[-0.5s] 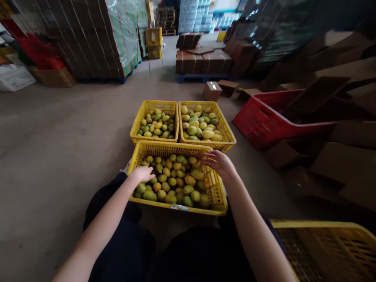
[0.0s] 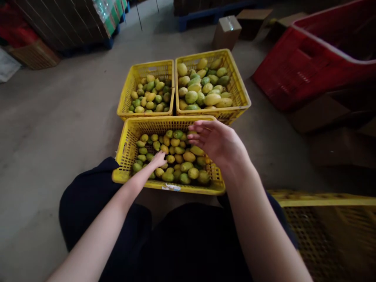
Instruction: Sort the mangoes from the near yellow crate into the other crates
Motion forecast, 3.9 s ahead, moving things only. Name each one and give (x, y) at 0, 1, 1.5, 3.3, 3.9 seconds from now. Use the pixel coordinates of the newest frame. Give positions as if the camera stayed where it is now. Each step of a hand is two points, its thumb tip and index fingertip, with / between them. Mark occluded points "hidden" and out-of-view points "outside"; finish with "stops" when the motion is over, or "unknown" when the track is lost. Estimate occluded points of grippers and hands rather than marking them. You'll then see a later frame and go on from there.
large yellow mango: (197, 150) (189, 147) (214, 137) (179, 135) (170, 138)
left hand: (166, 161)/(167, 155) (173, 130)/(177, 123) (152, 158)/(151, 157) (165, 149)/(163, 134) (161, 149)/(156, 129)
right hand: (202, 122)/(199, 123) (203, 128)/(190, 132) (225, 129)/(224, 126) (186, 118)/(179, 124) (175, 123)/(170, 128)

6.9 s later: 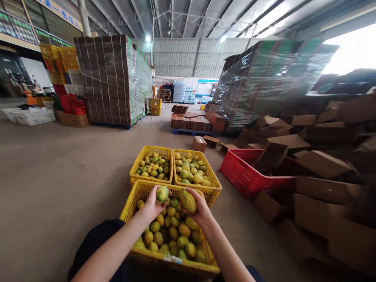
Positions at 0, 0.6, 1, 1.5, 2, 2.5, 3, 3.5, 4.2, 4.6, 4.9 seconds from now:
large yellow mango: (188, 201) (172, 192) (175, 194) (179, 189) (180, 184) (178, 184) (178, 186) (177, 188) (184, 190) (180, 191) (180, 189)
small green-yellow mango: (162, 193) (156, 188) (155, 183) (157, 178) (159, 179) (160, 178) (159, 180) (157, 183) (159, 187) (160, 184) (162, 184)
left hand: (160, 187)/(166, 189) (154, 181)/(159, 182) (154, 179)/(161, 178) (160, 178)/(156, 173) (165, 184)/(157, 174) (164, 181)/(158, 174) (156, 177)/(161, 176) (156, 175)/(161, 176) (156, 177)/(163, 181) (157, 178)/(165, 178) (157, 178)/(168, 183)
right hand: (184, 188)/(183, 192) (169, 184)/(169, 185) (174, 183)/(170, 189) (178, 181)/(180, 181) (173, 185)/(180, 180) (171, 183)/(178, 180) (172, 180)/(178, 180) (180, 178)/(176, 180) (185, 180)/(179, 181) (181, 183)/(176, 183) (183, 185)/(176, 183)

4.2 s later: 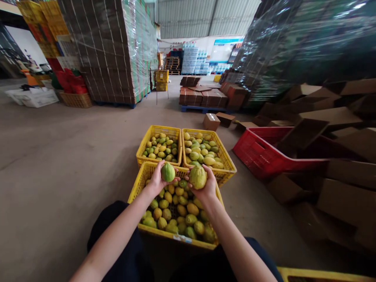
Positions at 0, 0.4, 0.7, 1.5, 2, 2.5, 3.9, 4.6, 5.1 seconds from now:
large yellow mango: (198, 177) (192, 177) (193, 175) (192, 167) (195, 174) (196, 173) (197, 177) (203, 174) (222, 176)
small green-yellow mango: (168, 172) (170, 168) (172, 169) (174, 166) (174, 169) (169, 168) (165, 171) (174, 175) (185, 187)
left hand: (164, 162)/(173, 166) (166, 163)/(175, 163) (166, 163)/(179, 168) (182, 173)/(175, 158) (170, 161)/(178, 158) (167, 159)/(175, 162) (166, 161)/(168, 163) (173, 169)/(179, 171) (182, 180)/(182, 179)
right hand: (200, 165)/(193, 167) (195, 168)/(188, 168) (196, 170)/(188, 168) (185, 172)/(199, 163) (197, 165)/(192, 165) (198, 164)/(193, 165) (200, 162)/(193, 164) (209, 168)/(202, 163) (227, 170)/(220, 164)

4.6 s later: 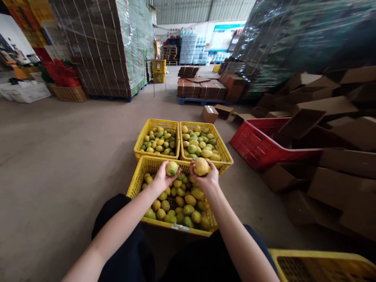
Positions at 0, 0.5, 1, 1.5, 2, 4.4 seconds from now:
large yellow mango: (201, 167) (219, 168) (215, 169) (172, 206) (207, 152) hidden
small green-yellow mango: (172, 168) (183, 180) hidden hidden hidden hidden
left hand: (170, 163)/(176, 164) (180, 173)/(180, 172) (173, 161)/(174, 161) (170, 160)/(173, 160) (171, 160)/(174, 161) (188, 157)/(186, 164)
right hand: (206, 161)/(200, 156) (225, 162)/(217, 157) (219, 163)/(213, 159) (171, 190)/(172, 192) (210, 140)/(207, 140) (200, 164)/(194, 167)

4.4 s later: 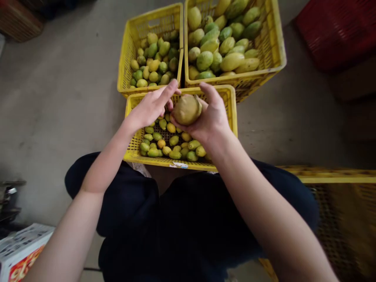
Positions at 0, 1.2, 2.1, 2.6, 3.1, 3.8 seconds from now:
large rough green mango: (187, 110) (191, 106) (177, 105) (171, 90) (165, 92) (174, 95)
smooth pale green mango: hidden (151, 126) (156, 109) (138, 95) (140, 94) (148, 101)
left hand: (170, 80)/(176, 94) (155, 117)/(154, 126) (164, 112)/(166, 100) (125, 89)/(149, 87) (126, 82)/(144, 86) (137, 90)/(153, 89)
right hand: (200, 86)/(190, 96) (196, 85)/(192, 91) (183, 77)/(184, 84) (157, 99)/(177, 79) (163, 88)/(173, 86) (182, 82)/(173, 86)

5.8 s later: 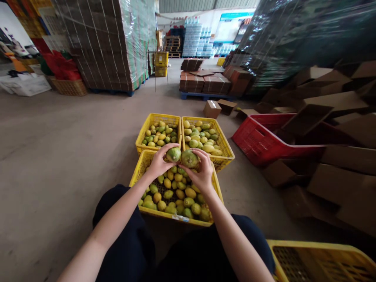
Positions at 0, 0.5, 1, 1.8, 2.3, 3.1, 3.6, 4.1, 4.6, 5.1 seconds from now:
large rough green mango: (189, 159) (185, 165) (185, 167) (186, 166) (189, 159) (189, 157) (190, 161) (195, 163) (200, 163) (200, 161)
smooth pale green mango: (173, 154) (170, 161) (171, 162) (171, 162) (174, 156) (176, 152) (175, 156) (168, 157) (175, 197) (167, 145)
left hand: (180, 165)/(179, 147) (170, 150)/(177, 161) (167, 153)/(175, 171) (168, 153)/(177, 168) (178, 157)/(174, 151) (174, 147)/(175, 147) (177, 147)/(180, 151) (166, 146)/(174, 149) (183, 206)/(180, 198) (157, 150)/(155, 149)
right hand: (181, 165)/(192, 152) (186, 154)/(180, 161) (189, 158)/(176, 165) (191, 157)/(179, 168) (195, 151)/(193, 154) (198, 151)/(192, 151) (198, 151)/(190, 154) (201, 152)/(192, 155) (205, 155)/(199, 153) (204, 155)/(197, 153)

